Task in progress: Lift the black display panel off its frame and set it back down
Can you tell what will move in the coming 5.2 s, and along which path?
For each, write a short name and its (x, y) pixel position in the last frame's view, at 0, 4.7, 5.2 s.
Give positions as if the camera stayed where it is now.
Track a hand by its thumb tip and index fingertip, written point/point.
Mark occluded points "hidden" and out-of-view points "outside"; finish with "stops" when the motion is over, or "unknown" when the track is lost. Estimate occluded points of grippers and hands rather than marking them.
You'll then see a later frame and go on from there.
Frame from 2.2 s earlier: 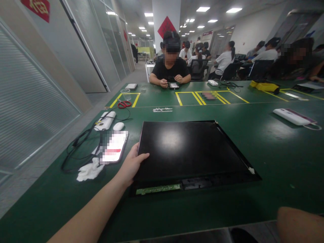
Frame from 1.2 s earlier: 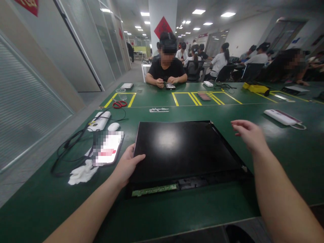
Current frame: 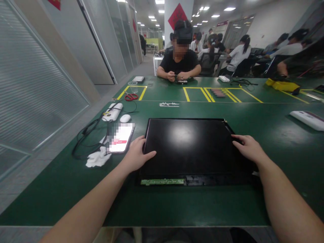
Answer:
left hand: (155, 151)/(150, 142) (147, 139)/(147, 129) (146, 144)/(148, 142)

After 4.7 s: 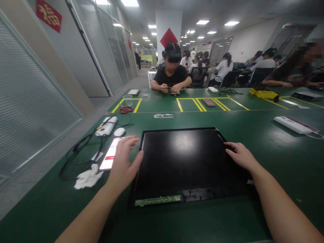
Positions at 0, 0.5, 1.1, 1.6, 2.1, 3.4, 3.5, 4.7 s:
black display panel: (186, 157) (186, 157) (186, 152) (185, 153) (185, 154) (187, 155) (187, 154) (185, 150)
left hand: (141, 153)/(141, 143) (140, 158)/(142, 155) (140, 153)/(140, 144) (141, 153)/(140, 142) (142, 152)/(137, 143) unknown
right hand: (226, 149)/(223, 144) (232, 149)/(227, 144) (232, 150)/(228, 145) (229, 148)/(227, 145) (229, 148)/(227, 146) (228, 148)/(226, 146) (228, 148)/(226, 146) (228, 142)/(228, 143)

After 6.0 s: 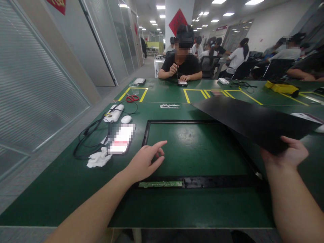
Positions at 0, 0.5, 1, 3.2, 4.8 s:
black display panel: hidden hidden (257, 126) (196, 148) (182, 147)
left hand: (162, 158)/(168, 143) (163, 162)/(170, 157) (164, 163)/(170, 160) (138, 133)/(145, 126) (139, 133)/(139, 129)

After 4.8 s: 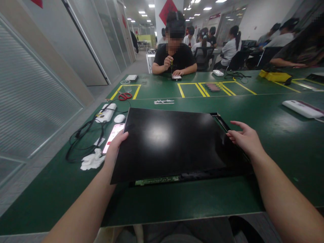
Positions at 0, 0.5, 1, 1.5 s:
left hand: (131, 132)/(132, 128) (133, 133)/(128, 133) (135, 132)/(133, 130) (134, 132)/(133, 130)

